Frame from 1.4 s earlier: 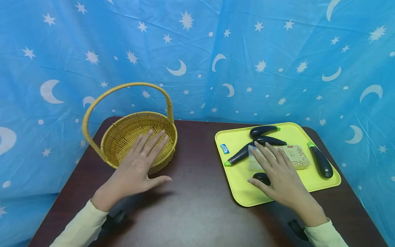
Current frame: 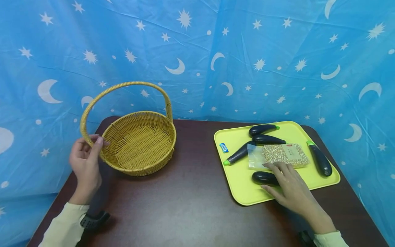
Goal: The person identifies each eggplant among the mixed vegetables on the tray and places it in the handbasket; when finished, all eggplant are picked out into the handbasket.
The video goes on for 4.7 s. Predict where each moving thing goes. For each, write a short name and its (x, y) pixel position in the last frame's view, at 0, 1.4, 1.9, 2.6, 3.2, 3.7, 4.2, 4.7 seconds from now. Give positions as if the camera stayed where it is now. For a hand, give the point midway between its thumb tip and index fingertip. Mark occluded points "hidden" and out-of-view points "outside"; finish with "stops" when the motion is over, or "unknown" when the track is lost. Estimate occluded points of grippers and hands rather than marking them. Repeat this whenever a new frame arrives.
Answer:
yellow wicker basket with handle: (138, 141) (140, 140) (145, 142) (151, 146) (155, 147) stops
dark purple eggplant: (268, 178) (264, 175) (260, 171) (239, 158) (198, 148) (178, 144) (160, 137) (151, 134)
left hand: (93, 138) (95, 140) (99, 141) (108, 145) (112, 147) stops
right hand: (259, 176) (255, 175) (252, 171) (230, 159) (191, 150) (172, 145) (154, 139) (146, 136)

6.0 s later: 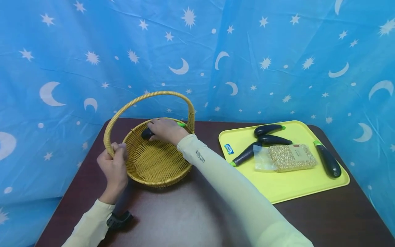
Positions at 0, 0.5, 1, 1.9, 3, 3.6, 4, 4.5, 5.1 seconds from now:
dark purple eggplant: (152, 132) (150, 134) (151, 137) (165, 151) stops
right hand: (145, 135) (143, 138) (144, 137) (145, 138) (146, 152) (159, 154) (172, 148) (199, 137) (238, 130)

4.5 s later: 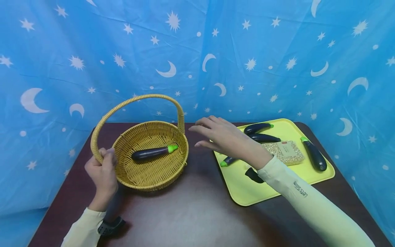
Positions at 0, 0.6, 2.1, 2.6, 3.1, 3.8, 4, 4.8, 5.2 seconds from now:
dark purple eggplant: (315, 154) (315, 154) (315, 154) (315, 154) (304, 146) (304, 146) (304, 146) (307, 143) (308, 142)
right hand: (189, 138) (226, 130) (294, 136) (298, 139) (299, 140) (303, 144) (303, 145) (309, 142) (310, 140)

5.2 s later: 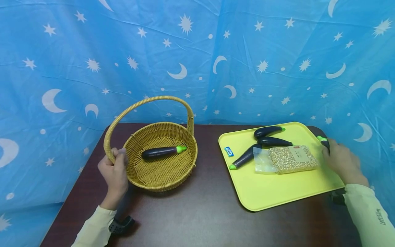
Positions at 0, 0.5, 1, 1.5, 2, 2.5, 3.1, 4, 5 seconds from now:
dark purple eggplant: (326, 145) (326, 144) (320, 137) (307, 132) (291, 128) (274, 129) (245, 133) (179, 146) (157, 160)
right hand: (325, 145) (323, 146) (317, 140) (302, 133) (287, 129) (269, 130) (237, 134) (172, 146) (150, 162)

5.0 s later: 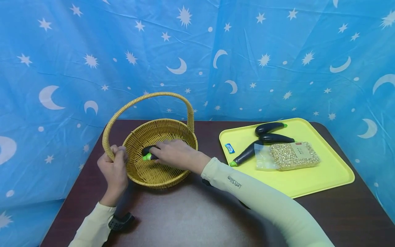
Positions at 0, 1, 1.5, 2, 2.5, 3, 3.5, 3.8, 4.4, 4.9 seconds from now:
dark purple eggplant: (154, 156) (155, 158) (168, 156) stops
left hand: (116, 153) (115, 153) (115, 153) (105, 156) stops
right hand: (149, 159) (149, 161) (152, 158) (173, 147) (245, 122) (279, 123) (287, 130) (284, 133) (268, 135) (263, 137)

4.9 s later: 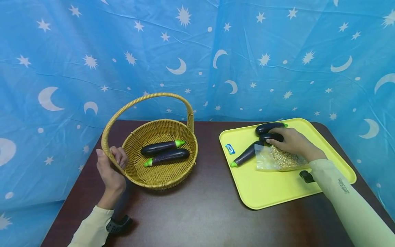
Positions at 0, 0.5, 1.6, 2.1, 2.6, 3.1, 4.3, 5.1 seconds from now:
dark purple eggplant: (273, 138) (273, 137) (273, 131) (272, 131) (271, 131) (265, 131) (231, 137) (199, 144)
right hand: (263, 137) (263, 136) (267, 132) (266, 133) (266, 135) (258, 135) (221, 139) (189, 146)

